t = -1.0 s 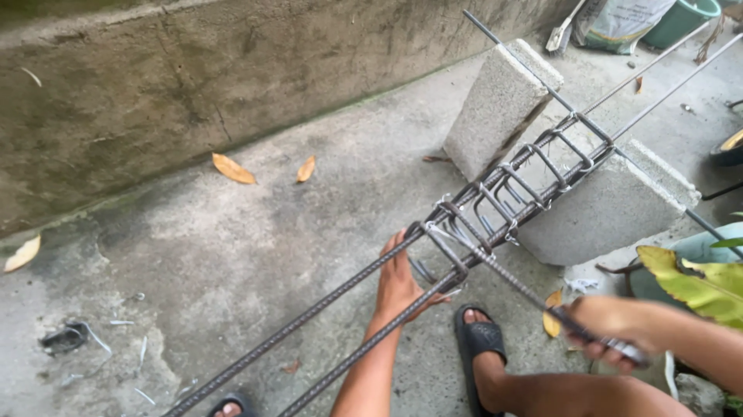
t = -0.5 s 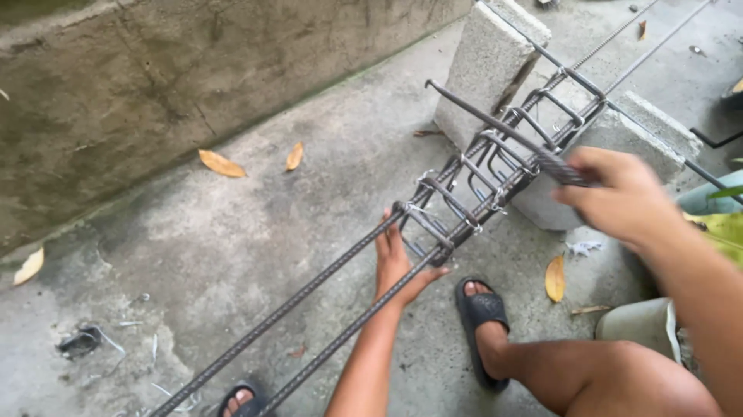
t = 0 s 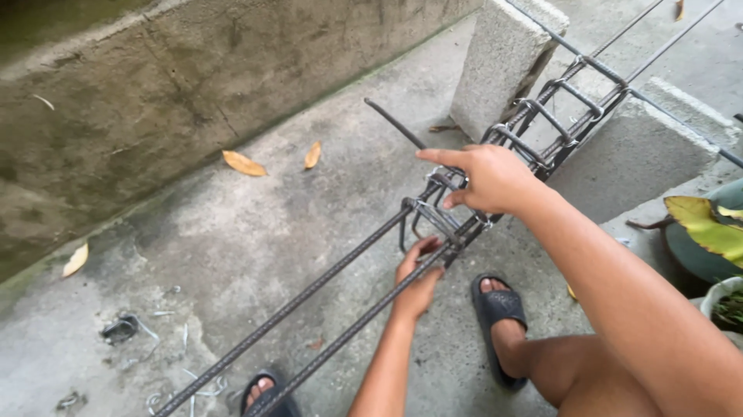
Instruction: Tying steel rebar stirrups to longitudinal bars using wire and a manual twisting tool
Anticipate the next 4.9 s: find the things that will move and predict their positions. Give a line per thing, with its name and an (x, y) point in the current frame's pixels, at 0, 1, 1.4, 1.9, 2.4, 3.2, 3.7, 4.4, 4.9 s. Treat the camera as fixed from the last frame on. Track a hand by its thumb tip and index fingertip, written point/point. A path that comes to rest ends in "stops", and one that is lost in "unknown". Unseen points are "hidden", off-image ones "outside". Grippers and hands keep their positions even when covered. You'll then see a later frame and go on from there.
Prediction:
rebar twisting tool with looped handle: (427, 151) (396, 176) (394, 176) (504, 141) (414, 319) (486, 225) (507, 227) (497, 197) (494, 214)
left hand: (441, 270)/(433, 237) (459, 271)/(400, 201) (463, 270)/(399, 207) (462, 322)/(424, 283) (414, 347)/(419, 347) (438, 384)/(423, 378) (439, 287)/(390, 223) (466, 268)/(398, 201) (459, 275)/(404, 212)
right hand: (444, 209)/(423, 154) (430, 210)/(416, 193) (420, 205)/(413, 193) (517, 183)/(524, 124) outside (541, 299)/(533, 306) (562, 292)/(561, 294) (539, 272)/(537, 278) (548, 279)/(546, 283)

